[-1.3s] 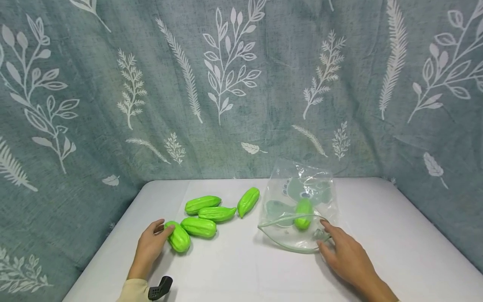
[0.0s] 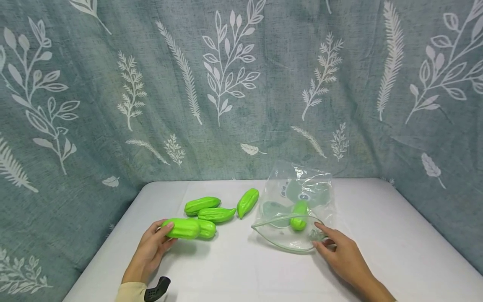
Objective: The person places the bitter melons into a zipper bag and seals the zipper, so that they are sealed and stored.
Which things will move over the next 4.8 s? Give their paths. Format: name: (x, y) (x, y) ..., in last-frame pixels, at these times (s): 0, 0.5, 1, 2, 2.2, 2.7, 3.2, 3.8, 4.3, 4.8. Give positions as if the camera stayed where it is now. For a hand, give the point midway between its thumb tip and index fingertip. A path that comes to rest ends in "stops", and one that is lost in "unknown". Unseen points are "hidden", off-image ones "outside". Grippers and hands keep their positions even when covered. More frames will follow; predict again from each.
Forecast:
green bitter melon: (181, 229) (195, 226) (207, 226) (237, 233) (239, 233) (252, 236) (258, 239) (261, 238) (265, 239) (270, 238)
left hand: (181, 218) (193, 215) (208, 218) (236, 227) (240, 228) (253, 232) (258, 235) (261, 235) (264, 236) (273, 236)

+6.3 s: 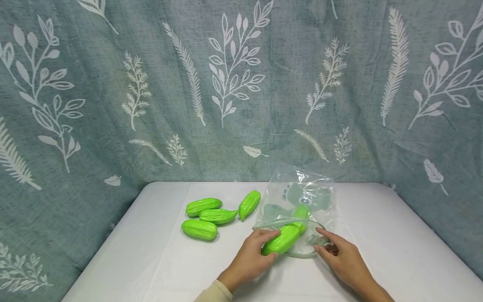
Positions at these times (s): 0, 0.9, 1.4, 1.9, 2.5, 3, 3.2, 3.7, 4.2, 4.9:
green bitter melon: (282, 240) (286, 239) (290, 239) (291, 240) (292, 239) (291, 239) (290, 238) (289, 235) (289, 233) (289, 230)
left hand: (283, 238) (286, 239) (292, 239) (290, 241) (295, 243) (292, 249) (293, 254) (299, 262) (304, 260) (299, 259)

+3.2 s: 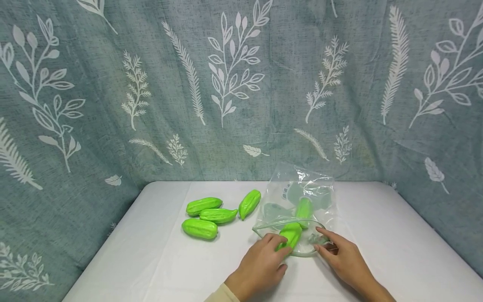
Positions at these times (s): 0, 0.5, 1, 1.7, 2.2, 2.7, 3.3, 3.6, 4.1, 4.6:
green bitter melon: (290, 237) (289, 235) (289, 232) (289, 230) (289, 228) (289, 227) (289, 224) (289, 224) stops
left hand: (293, 253) (299, 261) (304, 260) (299, 258) (300, 263) (300, 261) (301, 259) (302, 259) (302, 256) (302, 252)

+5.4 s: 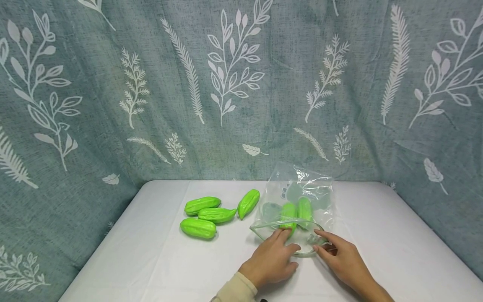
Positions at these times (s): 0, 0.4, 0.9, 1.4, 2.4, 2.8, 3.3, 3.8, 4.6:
left hand: (301, 250) (302, 249) (303, 248) (302, 250) (244, 224) (224, 219) (206, 212) (190, 210) (194, 217)

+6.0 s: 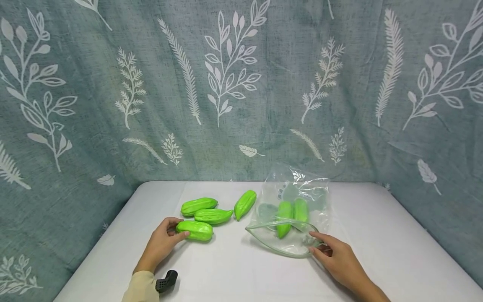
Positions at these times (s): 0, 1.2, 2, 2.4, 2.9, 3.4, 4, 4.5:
green bitter melon: (194, 231) (202, 222) (215, 222) (219, 225) (223, 227) (229, 229) (236, 230) (242, 232)
left hand: (193, 222) (205, 221) (219, 218) (223, 220) (227, 222) (232, 224) (238, 226) (242, 231)

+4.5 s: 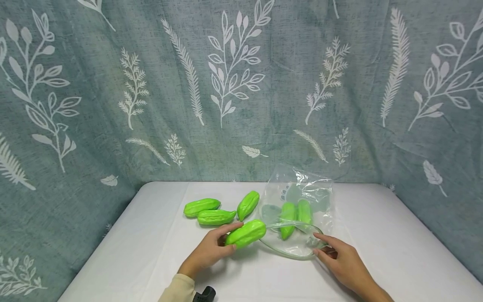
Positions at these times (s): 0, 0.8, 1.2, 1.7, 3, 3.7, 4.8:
green bitter melon: (246, 234) (259, 241) (266, 244) (271, 245) (284, 244) (290, 247) (291, 240)
left hand: (246, 232) (258, 238) (265, 241) (271, 244) (288, 245) (293, 246) (295, 242)

